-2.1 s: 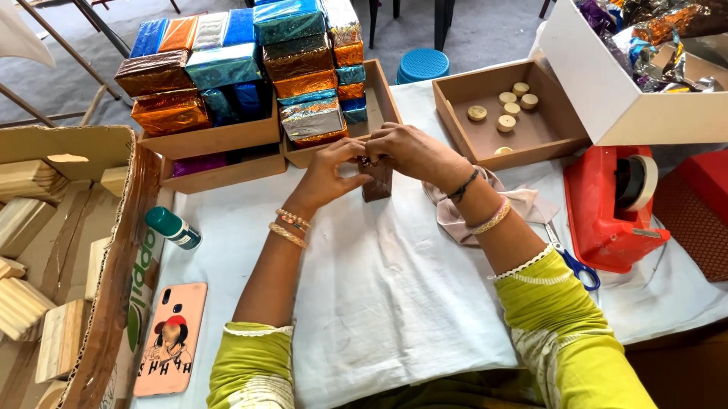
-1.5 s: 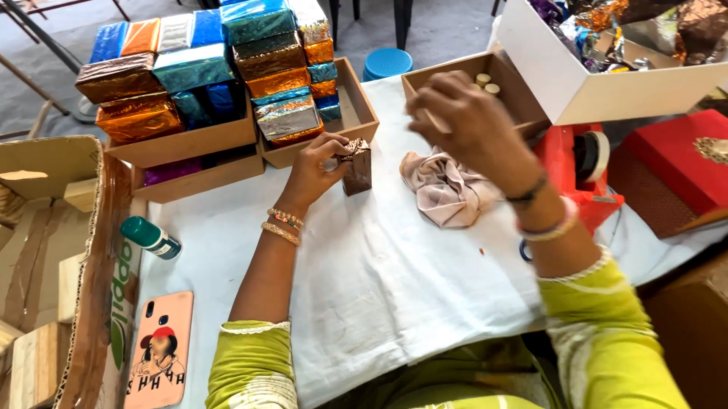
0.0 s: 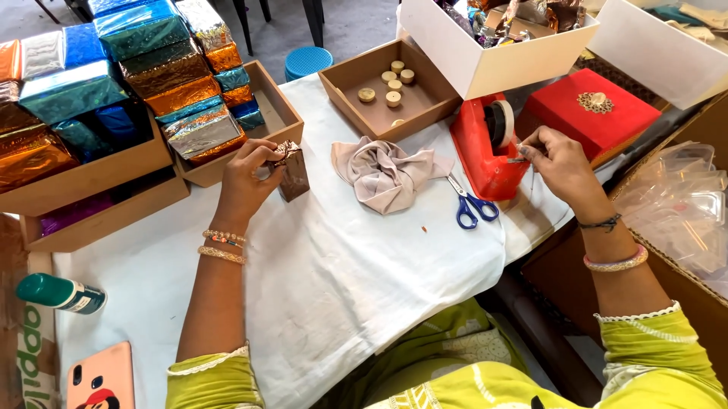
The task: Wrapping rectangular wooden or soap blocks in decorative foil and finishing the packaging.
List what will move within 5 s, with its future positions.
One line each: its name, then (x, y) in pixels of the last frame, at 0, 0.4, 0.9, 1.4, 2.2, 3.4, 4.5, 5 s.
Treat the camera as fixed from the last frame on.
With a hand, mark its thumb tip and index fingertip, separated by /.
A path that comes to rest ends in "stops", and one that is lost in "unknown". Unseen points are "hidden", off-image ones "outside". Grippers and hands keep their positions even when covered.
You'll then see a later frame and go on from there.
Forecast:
brown foil-wrapped block: (292, 173) (292, 171) (293, 171) (292, 171) (288, 172) (291, 170) (310, 153) (300, 157)
piece of clear tape: hidden (521, 141) (523, 171) (500, 196) hidden hidden hidden hidden
left hand: (283, 166)/(280, 155) (283, 166)/(279, 156) (284, 166)/(279, 154) (285, 166)/(280, 155) (284, 168)/(280, 150) (286, 163)/(282, 148) (307, 171)/(303, 142) (315, 181)/(295, 127)
right hand: (523, 148)/(526, 149) (526, 144)/(533, 144) (522, 168)/(534, 159) (506, 186)/(511, 186) (290, 138)/(298, 134) (299, 150)/(288, 142) (308, 129)/(288, 133) (311, 152)/(289, 126)

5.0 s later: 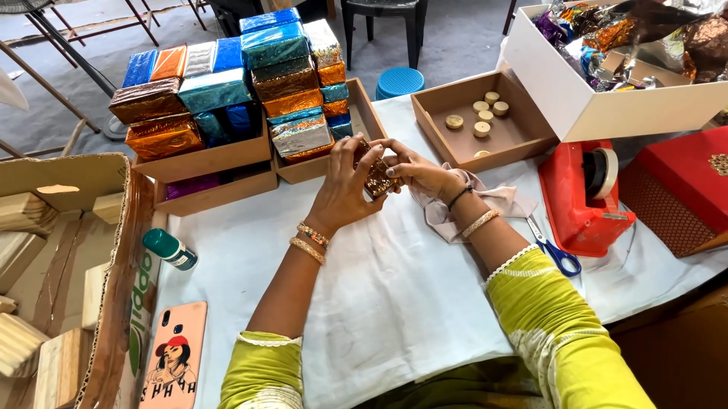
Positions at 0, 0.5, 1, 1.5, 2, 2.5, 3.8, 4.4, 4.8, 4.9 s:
brown foil-wrapped block: (378, 175) (387, 139) (361, 102) (342, 125) (343, 129) (340, 128) stops
left hand: (386, 198)/(378, 146) (348, 165)/(340, 152) (351, 189)/(345, 192) (352, 190)/(345, 194) (351, 191)/(344, 194) (351, 191)/(344, 194) (348, 196)/(341, 179) (352, 223)/(338, 193) stops
right hand: (388, 171)/(371, 144) (405, 155)/(393, 128) (378, 124)/(376, 84) (360, 143)/(358, 117) (350, 147)/(354, 124) (344, 144)/(354, 122) (368, 176)/(386, 176) (368, 186)/(388, 189) stops

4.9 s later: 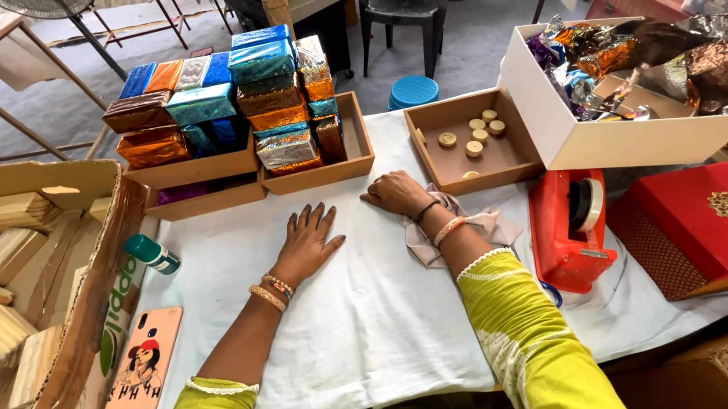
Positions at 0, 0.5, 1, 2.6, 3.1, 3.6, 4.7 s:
wooden box with swivel lid: hidden hidden hidden hidden hidden (256, 202) (352, 229)
left hand: (342, 238)/(332, 208) (309, 234)/(293, 219) (154, 235)/(118, 217) unknown
right hand: (361, 197)/(381, 200) (362, 196)/(381, 200) (360, 197)/(379, 200) (364, 198)/(383, 201) (366, 196)/(382, 196) (403, 200)/(399, 193) (375, 201)/(379, 185)

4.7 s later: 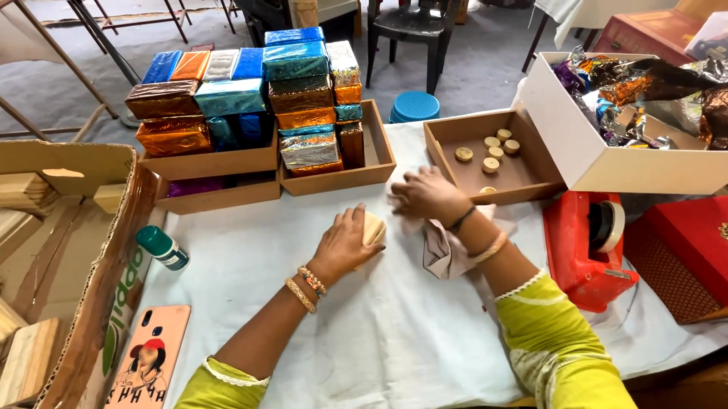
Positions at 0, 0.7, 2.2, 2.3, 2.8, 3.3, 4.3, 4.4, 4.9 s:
pale pink cloth: (453, 241) (432, 220) (436, 220) (435, 219) (435, 215) (436, 213) (448, 212) (447, 212) (429, 212)
wooden box with swivel lid: (369, 231) (355, 221) (338, 210) (340, 209) (338, 211) (343, 215) (348, 214) (348, 213) (361, 227)
left hand: (383, 249)/(360, 203) (377, 233)/(364, 208) (338, 197)/(315, 193) (339, 197)/(316, 192) (332, 198)/(314, 194) (337, 199)/(321, 197) (334, 198)/(320, 196) (333, 198)/(318, 194) (351, 206)/(346, 192)
right hand: (392, 205)/(396, 190) (356, 211)/(354, 195) (356, 220)/(353, 205) (357, 216)/(352, 203) (348, 223)/(353, 215) (347, 222)/(354, 213) (368, 226)/(374, 213) (373, 228)/(374, 211) (347, 208)/(346, 199)

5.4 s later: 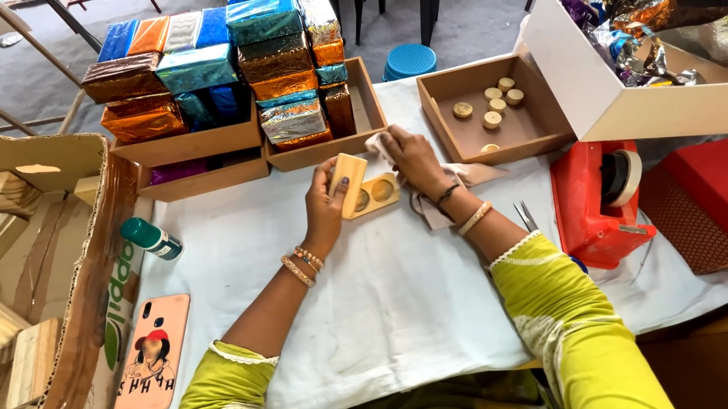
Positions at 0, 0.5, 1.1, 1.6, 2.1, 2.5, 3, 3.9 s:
pale pink cloth: (441, 189) (443, 190) (434, 205) (425, 211) (407, 221) (410, 215) (422, 211) (410, 212)
wooden box with swivel lid: (359, 191) (346, 190) (353, 201) (344, 204) stops
left hand: (347, 178)/(342, 160) (316, 178)/(301, 172) (330, 175)/(323, 173) (447, 85)/(445, 80) (446, 118)/(450, 116) (464, 140)/(464, 133) (474, 149)/(492, 145) (458, 149)/(467, 148)
right hand: (379, 136)/(380, 143) (369, 165)/(380, 165) (399, 171)/(387, 167) (383, 195)/(387, 192) (367, 198)/(362, 186) (369, 194)/(362, 182) (373, 191)/(366, 175) (363, 195)/(356, 178)

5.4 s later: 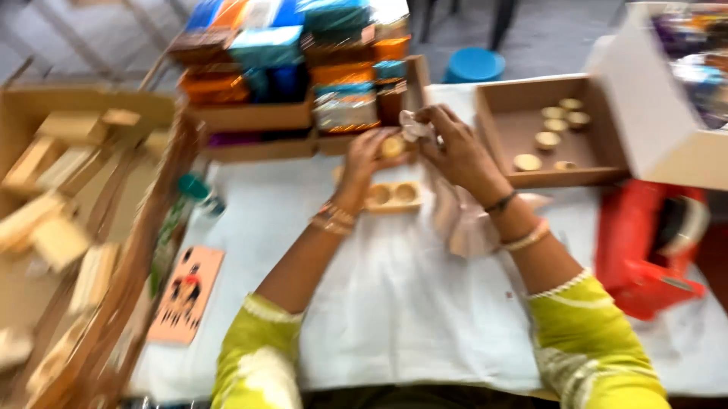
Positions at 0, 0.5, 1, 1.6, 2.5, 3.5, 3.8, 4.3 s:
pale pink cloth: (461, 210) (460, 219) (458, 214) (492, 207) (493, 209) (492, 212) (490, 215) (484, 194)
small round wooden cap: (391, 147) hidden hidden (419, 231) (427, 226) stops
small clear round lid: (38, 267) (38, 267) (38, 267) (38, 267) (38, 267) hidden hidden (226, 104)
left hand: (385, 134)/(396, 129) (403, 132)/(412, 128) (421, 139)/(418, 130) (423, 228)/(433, 225) (51, 130)/(63, 116) (70, 275)/(65, 271) (45, 283)/(45, 261) (232, 118)/(204, 117)
right hand: (417, 148)/(417, 127) (400, 165)/(390, 148) (412, 144)/(420, 139) (468, 134)/(488, 141) (470, 169)/(480, 163) (472, 175)/(474, 166) (474, 207)/(460, 175) (450, 125)/(453, 105)

